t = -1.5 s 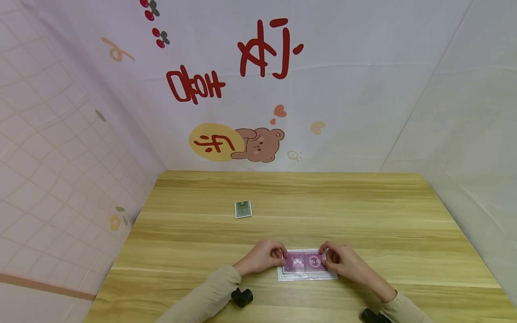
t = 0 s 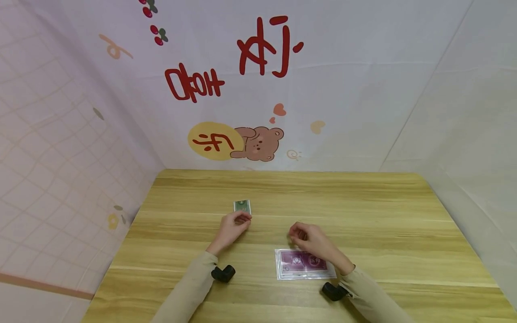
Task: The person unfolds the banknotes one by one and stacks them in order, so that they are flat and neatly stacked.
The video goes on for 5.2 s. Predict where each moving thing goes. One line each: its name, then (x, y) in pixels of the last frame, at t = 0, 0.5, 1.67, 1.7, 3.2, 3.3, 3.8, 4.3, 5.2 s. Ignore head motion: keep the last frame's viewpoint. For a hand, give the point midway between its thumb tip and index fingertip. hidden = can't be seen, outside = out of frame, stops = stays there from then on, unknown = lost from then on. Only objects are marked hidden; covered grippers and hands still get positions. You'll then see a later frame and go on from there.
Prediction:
green banknote: (242, 207) (242, 207) (244, 211) (244, 211) (246, 221) (247, 221) (258, 216) (275, 222) (289, 225)
left hand: (251, 222) (238, 209) (240, 206) (240, 206) (243, 216) (244, 216) (254, 211) (270, 220) (288, 225)
right hand: (291, 240) (280, 238) (252, 219) (252, 219) (255, 222) (256, 222) (270, 220) (286, 220) (293, 221)

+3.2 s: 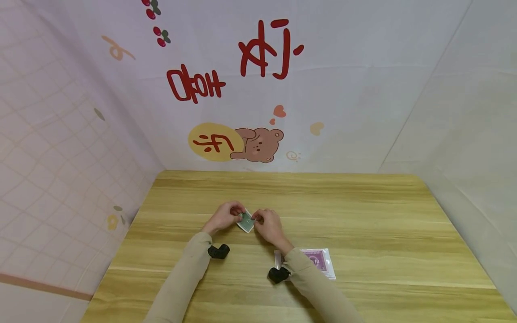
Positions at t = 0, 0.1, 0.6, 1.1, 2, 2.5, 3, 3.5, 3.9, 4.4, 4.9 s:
green banknote: (246, 222) (247, 221) (258, 216) (275, 222) (289, 226) (289, 225) (293, 228) (299, 233) (302, 248) (304, 261) (303, 263)
left hand: (243, 217) (244, 216) (254, 212) (269, 221) (288, 226) (281, 218) (280, 223) (283, 233) (287, 250) (288, 263) (287, 263)
right hand: (255, 223) (255, 223) (269, 220) (286, 220) (293, 221) (301, 220) (311, 226) (316, 231) (318, 245) (318, 258) (318, 261)

